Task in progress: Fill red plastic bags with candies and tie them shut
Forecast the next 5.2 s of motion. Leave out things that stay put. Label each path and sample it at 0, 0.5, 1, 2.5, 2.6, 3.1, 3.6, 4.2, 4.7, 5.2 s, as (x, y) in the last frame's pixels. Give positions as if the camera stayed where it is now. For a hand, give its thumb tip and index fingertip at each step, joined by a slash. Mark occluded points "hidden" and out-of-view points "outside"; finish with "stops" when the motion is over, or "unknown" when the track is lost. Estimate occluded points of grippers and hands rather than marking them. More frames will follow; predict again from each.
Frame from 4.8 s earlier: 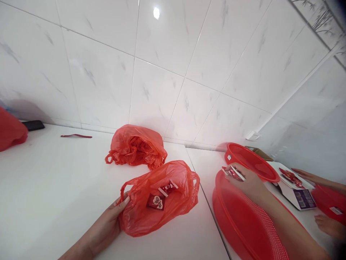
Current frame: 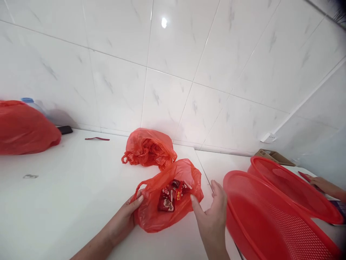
red plastic bag with candies: (169, 196) (172, 181) (171, 191) (172, 196) (173, 195) (168, 204) (168, 201) (170, 203) (169, 201) (169, 195)
left hand: (146, 194)/(154, 189) (145, 139)/(146, 139) (160, 152)/(152, 162) (165, 177)/(165, 182) (158, 187)/(159, 191) (148, 234)/(152, 179) (165, 205)/(172, 189) (162, 209)/(165, 195) (156, 196)/(157, 202) (150, 187)/(150, 193)
right hand: (196, 195)/(212, 181) (237, 159)/(233, 161) (226, 156)/(218, 162) (180, 175)/(173, 171) (188, 169)/(183, 168) (180, 216)/(181, 180) (168, 200)/(167, 193) (181, 181)/(175, 182) (185, 183)/(181, 189) (190, 182)/(188, 188)

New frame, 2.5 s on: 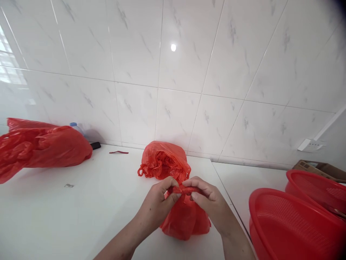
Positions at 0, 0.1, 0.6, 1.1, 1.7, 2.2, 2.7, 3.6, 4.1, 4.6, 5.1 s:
red plastic bag with candies: (185, 214) (186, 214) (183, 224) (184, 222) (186, 224) (185, 221) (185, 214) (80, 199) (30, 220) stops
red bag stuffed with plastic bags: (165, 160) (165, 160) (165, 160) (165, 160) (165, 160) (165, 160) (165, 160) (165, 160) (165, 160) (166, 163) (170, 166)
left hand: (177, 192)/(177, 198) (169, 203)/(171, 208) (162, 257)/(165, 193) (180, 224)/(187, 206) (176, 229)/(179, 212) (170, 213)/(170, 220) (163, 202)/(164, 209) (65, 202)/(76, 187) (132, 206)/(134, 187) (155, 183)/(160, 165) (163, 177)/(163, 166)
right hand: (192, 191)/(184, 186) (201, 185)/(196, 183) (196, 241)/(197, 196) (182, 219)/(182, 210) (195, 198)/(189, 198) (200, 200)/(197, 207) (207, 200)/(206, 206) (181, 219)/(179, 218) (167, 200)/(165, 189) (163, 184)/(162, 176) (179, 197)/(175, 194)

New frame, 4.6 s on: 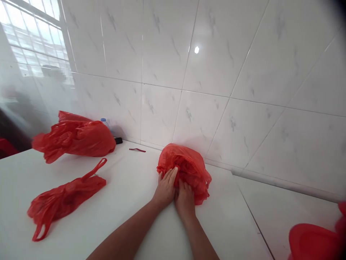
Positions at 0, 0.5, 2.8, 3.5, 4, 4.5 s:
empty red plastic bag: hidden (192, 195) hidden outside outside hidden
crumpled red plastic bag: hidden hidden (211, 230) (196, 212) (196, 185) (195, 167)
red bag stuffed with plastic bags: (185, 168) (189, 173) (180, 159) stops
left hand: (169, 187)/(177, 169) (179, 183)/(179, 170) outside (183, 222)/(189, 207) (191, 205)/(189, 187) (186, 179)/(188, 171)
right hand: (177, 190)/(177, 181) (195, 209)/(192, 205) unknown

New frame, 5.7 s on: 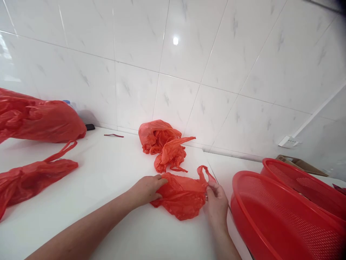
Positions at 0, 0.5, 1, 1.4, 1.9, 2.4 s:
empty red plastic bag: (182, 195) (183, 178) (177, 187) (179, 181) (176, 186) (179, 186)
right hand: (208, 186)/(208, 183) (212, 186)/(215, 179) (195, 186)/(195, 186) (204, 186)/(204, 189) (183, 196)/(184, 190) (191, 193)/(189, 194)

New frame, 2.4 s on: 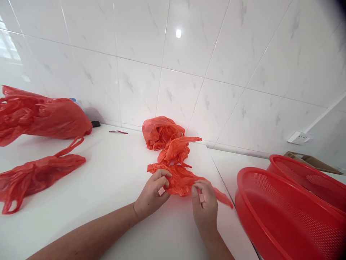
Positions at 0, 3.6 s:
empty red plastic bag: (182, 181) (182, 203)
left hand: (165, 190)/(165, 192) (161, 200)/(177, 186)
right hand: (194, 188)/(193, 189) (203, 183)/(200, 192)

